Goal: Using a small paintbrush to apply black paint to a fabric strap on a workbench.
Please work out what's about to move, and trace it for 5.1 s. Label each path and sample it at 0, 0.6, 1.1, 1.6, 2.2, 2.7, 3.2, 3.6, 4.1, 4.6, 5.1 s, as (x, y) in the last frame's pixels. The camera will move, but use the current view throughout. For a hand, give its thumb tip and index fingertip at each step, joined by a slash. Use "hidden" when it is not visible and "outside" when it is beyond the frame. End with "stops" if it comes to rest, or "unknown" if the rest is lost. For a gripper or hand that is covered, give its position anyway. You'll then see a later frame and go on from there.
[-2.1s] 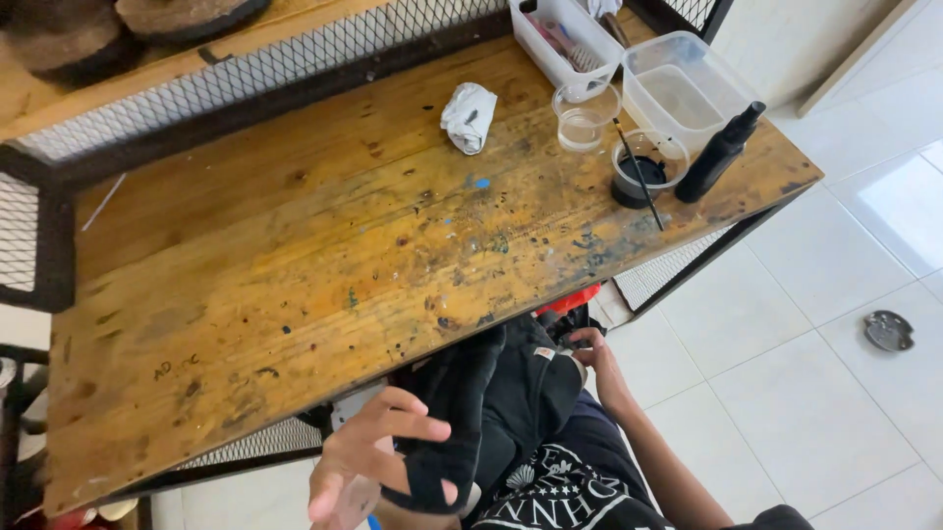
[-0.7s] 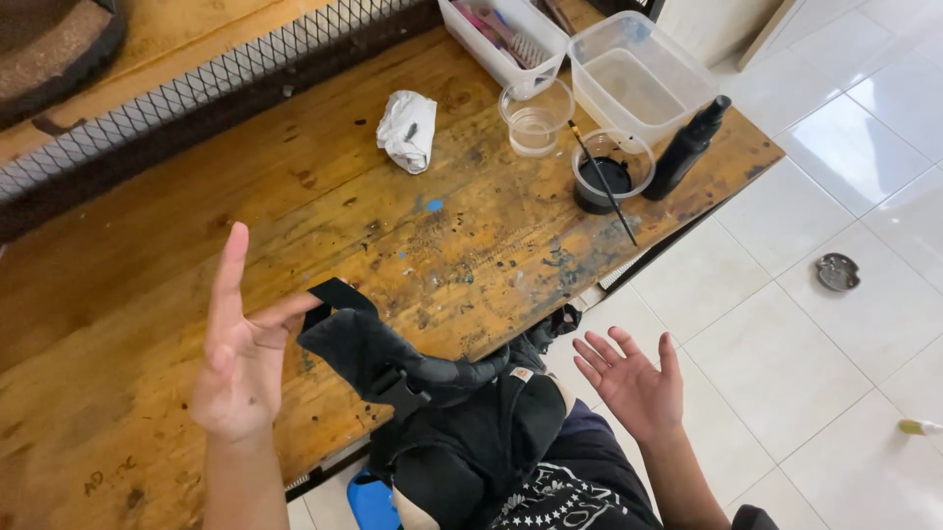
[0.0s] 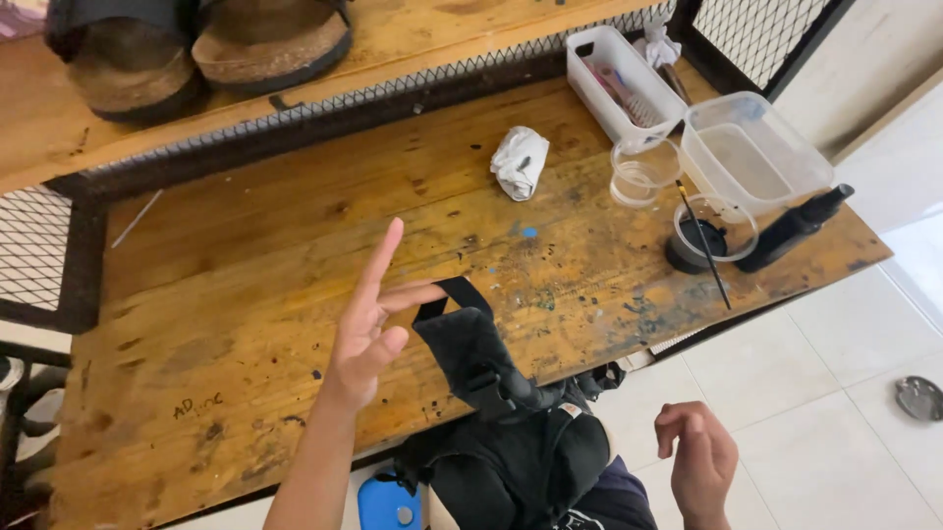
black fabric bag with buckle strap: (508, 434) (503, 417) (512, 441) (527, 486) (523, 474) (550, 491) (553, 503) (552, 507) (563, 434) (622, 320) (597, 293)
left hand: (397, 331)/(389, 229) (445, 293)/(496, 278) (511, 332)/(551, 339) (548, 393)/(584, 383) (539, 371)/(586, 378) (521, 378)/(582, 404) (536, 390)/(637, 412) (555, 393)/(702, 429) (590, 275)/(651, 226) (581, 224)/(594, 142) (549, 211)/(549, 131)
right hand: (696, 413)/(660, 421) (622, 408)/(608, 420) (587, 439)/(585, 435) (569, 453)/(559, 448) (571, 484)/(585, 464) outside/(639, 526) outside/(617, 504) outside outside/(619, 505) (669, 436)/(671, 428) (683, 295)/(725, 257)

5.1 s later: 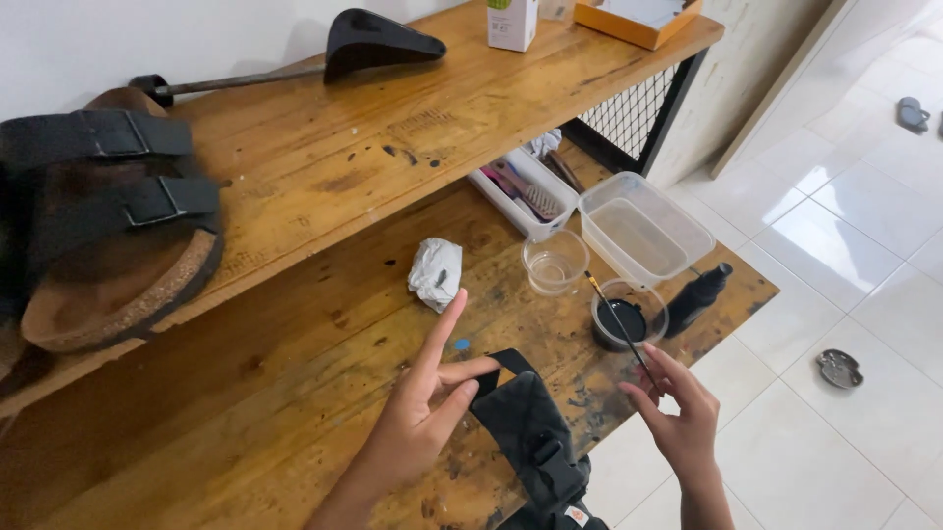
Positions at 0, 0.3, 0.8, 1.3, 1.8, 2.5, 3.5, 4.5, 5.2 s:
black fabric bag with buckle strap: (541, 459) (521, 441) (513, 447) stops
small paintbrush: (623, 331) (624, 334) (708, 347) (674, 339) (666, 334) (690, 358) (678, 363) stops
left hand: (474, 377)/(457, 293) (455, 373)/(427, 285) (438, 386)/(411, 315) (439, 383)/(410, 310) (437, 383)/(408, 311) stops
right hand: (622, 389)/(649, 349) (635, 370)/(639, 359) (733, 363)/(737, 367) (689, 349)/(680, 344) (678, 343)/(672, 338) (699, 367)/(695, 359) (683, 373)/(683, 368) (690, 375)/(690, 370) (683, 380)/(684, 373)

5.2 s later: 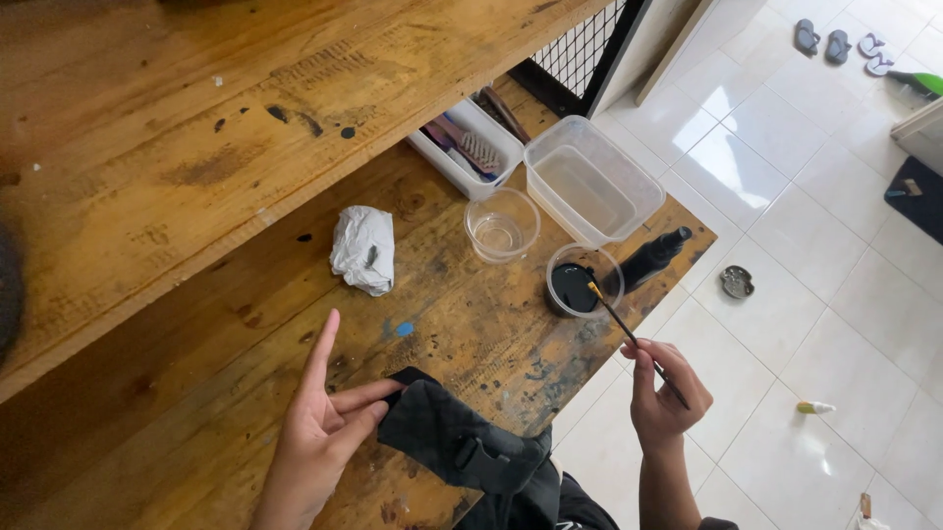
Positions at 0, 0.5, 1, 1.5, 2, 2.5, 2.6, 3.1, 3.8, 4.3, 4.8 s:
small paintbrush: (637, 343) (644, 324) (638, 329) (643, 336) (643, 339) (642, 339) (643, 338) (629, 321) stops
right hand: (643, 355)/(645, 349) (648, 332)/(650, 328) (645, 337)/(645, 332) (654, 345)/(652, 339) (652, 346)/(651, 340) (652, 345)/(650, 340) (651, 344)/(650, 339) (631, 323)/(631, 324) stops

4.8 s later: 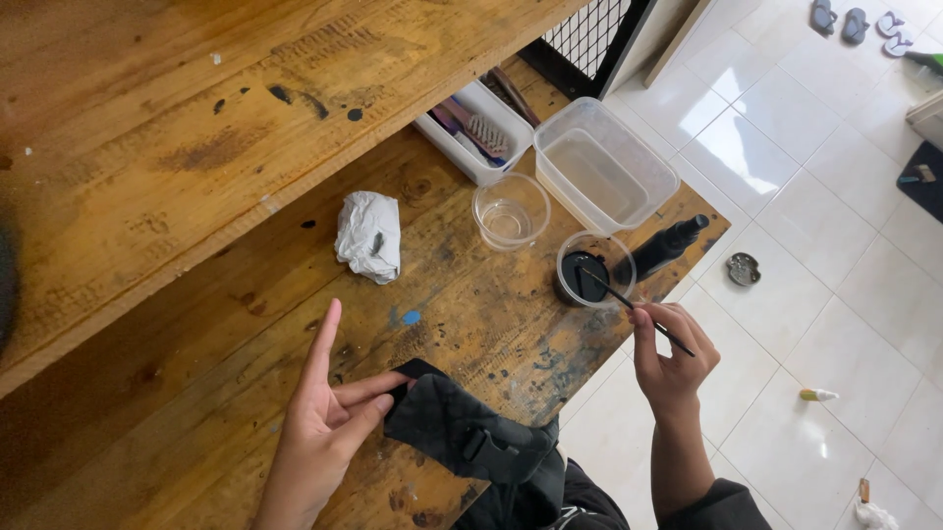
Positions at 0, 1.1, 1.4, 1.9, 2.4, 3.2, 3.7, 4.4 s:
black fabric bag with buckle strap: (483, 449) (485, 452) (488, 464) (474, 507) (464, 526) (460, 519) (476, 510) (472, 511)
small paintbrush: (637, 311) (657, 327) (670, 334) (596, 478) (576, 517) (571, 520) (556, 528) (560, 524)
left hand: (388, 396)/(330, 302) (390, 399)/(330, 302) (396, 404)/(329, 305) (431, 465)/(344, 334) (456, 520)/(348, 385) outside/(343, 435) (426, 523)/(377, 436) (408, 524)/(388, 445)
right hand: (636, 311)/(637, 311) (661, 331)/(663, 325) (685, 340)/(675, 332) (632, 502)/(645, 494) outside outside/(581, 518) outside outside/(573, 526)

